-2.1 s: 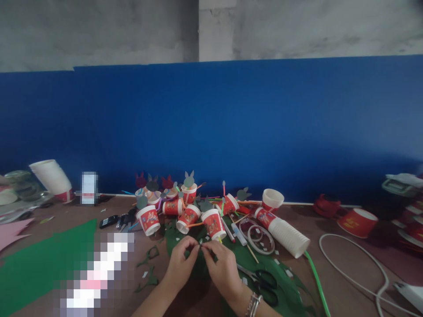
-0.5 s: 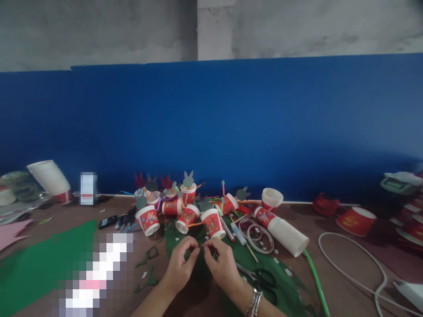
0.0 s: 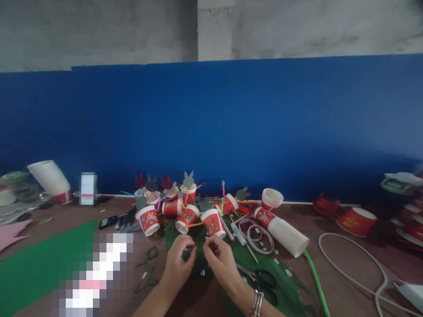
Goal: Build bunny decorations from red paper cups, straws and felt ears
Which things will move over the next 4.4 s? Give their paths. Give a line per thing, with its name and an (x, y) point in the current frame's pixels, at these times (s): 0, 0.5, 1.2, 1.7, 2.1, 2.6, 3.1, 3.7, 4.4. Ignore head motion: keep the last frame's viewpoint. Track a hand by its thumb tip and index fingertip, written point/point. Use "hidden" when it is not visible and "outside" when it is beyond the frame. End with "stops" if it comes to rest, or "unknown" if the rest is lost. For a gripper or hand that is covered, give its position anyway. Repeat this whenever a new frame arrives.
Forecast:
red paper cup with felt bunny and orange and green straws: (212, 224) (212, 224) (212, 224) (213, 223) (213, 226) (215, 233) (212, 236) (213, 239) (217, 242)
small dark felt circle: (202, 242) (203, 241) (202, 244) (218, 228) (221, 233) (223, 227) (221, 231) (221, 228) (214, 228)
left hand: (194, 246)/(195, 251) (195, 248)/(195, 246) (200, 247)/(201, 256) (195, 227)/(195, 224) (207, 225)/(205, 219) (205, 228)/(209, 224) (203, 225)/(202, 218) (207, 227)/(208, 223) (213, 233)/(215, 231)
right hand: (204, 246)/(206, 253) (204, 242)/(206, 249) (206, 240)/(207, 253) (215, 235)/(218, 229) (218, 239)/(219, 233) (220, 228)/(220, 224) (219, 232)/(219, 233) (218, 227)/(216, 230) (217, 226)/(216, 231)

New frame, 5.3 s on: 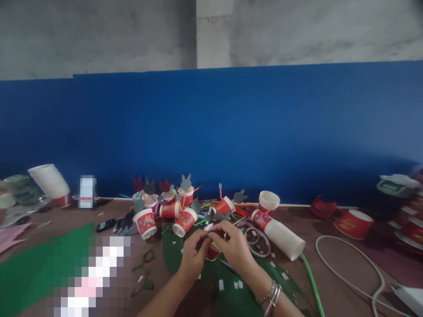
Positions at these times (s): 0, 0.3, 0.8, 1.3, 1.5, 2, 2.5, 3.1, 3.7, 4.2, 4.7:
red paper cup with felt bunny and orange and green straws: (212, 247) (212, 247) (212, 245) (209, 241) (209, 240) (212, 234) (212, 229) stops
small dark felt circle: (209, 234) (210, 235) (207, 231) (197, 224) (197, 223) (201, 228) (201, 219) (203, 220) (205, 219) (201, 221) (201, 219)
left hand: (211, 238)/(214, 240) (212, 241)/(214, 243) (207, 235)/(209, 235) (200, 228)/(201, 233) (202, 227)/(202, 231) (206, 231)/(205, 232) (206, 232)/(204, 234) (207, 233)/(203, 237) (208, 230)/(205, 242) (207, 233)/(203, 239) (206, 233)/(201, 240)
right hand: (212, 233)/(210, 235) (213, 234)/(214, 241) (217, 229)/(210, 225) (211, 238)/(210, 239) (211, 237)/(212, 246) (214, 234)/(213, 241) (214, 235)/(214, 244) (213, 235)/(213, 244) (215, 234)/(215, 244) (213, 235)/(212, 244) (211, 236)/(210, 244)

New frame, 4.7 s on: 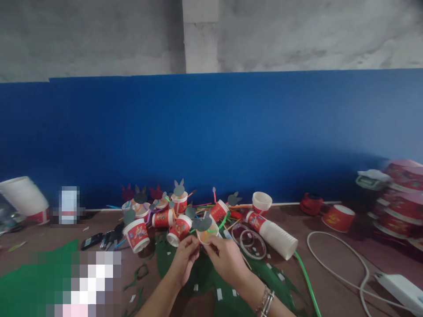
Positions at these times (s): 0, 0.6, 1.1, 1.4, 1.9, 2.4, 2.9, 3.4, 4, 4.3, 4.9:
red paper cup with felt bunny and orange and green straws: (208, 235) (213, 236) (210, 242) (208, 245) (194, 238) (198, 242) (203, 244) (204, 245) (205, 245) (205, 245) (200, 244)
small dark felt circle: (196, 226) (201, 232) (200, 237) (197, 224) (173, 221) (184, 215) (190, 212) (191, 212) (197, 219) (198, 220) (194, 219)
left hand: (201, 241)/(196, 249) (201, 238)/(198, 234) (198, 238)/(201, 238) (203, 249)/(198, 229) (196, 237)/(176, 223) (208, 244)/(184, 222) (212, 250)/(191, 223) (213, 251)/(190, 223) (212, 254)/(193, 224) (213, 255)/(194, 226) (210, 251)/(190, 225)
right hand: (207, 243)/(206, 252) (213, 237)/(214, 246) (209, 244)/(210, 253) (207, 242)/(208, 250) (213, 231)/(214, 238) (207, 235)/(210, 241) (211, 245)/(217, 245) (213, 244)/(217, 244) (212, 245)/(214, 232) (213, 248)/(215, 232) (211, 244)/(217, 254)

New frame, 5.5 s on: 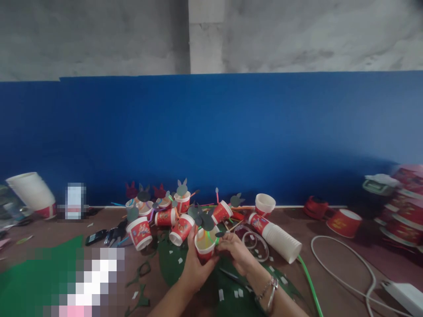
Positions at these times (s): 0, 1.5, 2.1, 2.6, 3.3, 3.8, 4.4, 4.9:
red paper cup with felt bunny and orange and green straws: (205, 246) (204, 242) (205, 243) (202, 242) (218, 279) (215, 285) stops
small dark felt circle: (198, 221) (190, 219) (191, 221) (188, 221) hidden hidden hidden hidden
left hand: (214, 255)/(195, 227) (212, 248)/(191, 225) (213, 249)/(192, 224) (211, 247)/(187, 224) (211, 250)/(216, 237) (210, 245)/(211, 245) (210, 246)/(210, 248) (208, 246)/(210, 251)
right hand: (217, 248)/(221, 249) (217, 228)/(220, 237) (219, 228)/(218, 228) (225, 221)/(226, 222) (215, 236)/(218, 241) (219, 233)/(224, 241) (214, 240)/(216, 245) (211, 239)/(213, 247)

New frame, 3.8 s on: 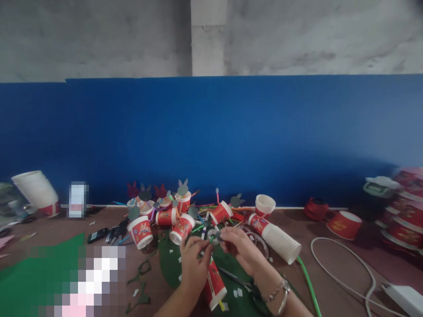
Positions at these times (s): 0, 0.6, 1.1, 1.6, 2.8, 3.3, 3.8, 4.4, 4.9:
red paper cup with felt bunny and orange and green straws: (214, 284) (215, 284) (215, 284) (214, 283) (217, 290) (217, 281) (211, 270) (205, 242) (203, 245)
left hand: (210, 244)/(211, 245) (210, 245)/(210, 248) (207, 246)/(210, 250) (209, 244)/(209, 248) (213, 248)/(213, 251) (204, 248)/(208, 242) (194, 245)/(199, 241) (208, 245)/(192, 224) (205, 240)/(193, 226)
right hand: (219, 233)/(224, 240) (214, 239)/(216, 244) (211, 238)/(213, 247) (216, 235)/(218, 240) (214, 238)/(219, 247) (217, 239)/(215, 233) (214, 287)/(212, 253) (211, 257)/(210, 227) (214, 234)/(214, 234)

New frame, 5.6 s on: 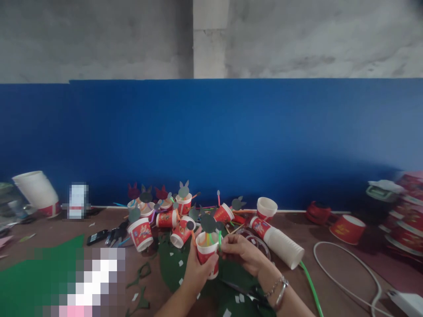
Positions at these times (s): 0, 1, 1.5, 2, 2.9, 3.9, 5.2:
left hand: (215, 253)/(202, 230) (206, 247)/(199, 229) (210, 250)/(201, 229) (206, 246)/(197, 229) (210, 250)/(198, 228) (207, 247)/(196, 229) (212, 252)/(199, 231)
right hand: (220, 247)/(224, 249) (220, 244)/(222, 242) (220, 240)/(227, 248) (220, 236)/(222, 238) (220, 242)/(226, 246) (218, 240)/(226, 245) (221, 231)/(224, 240)

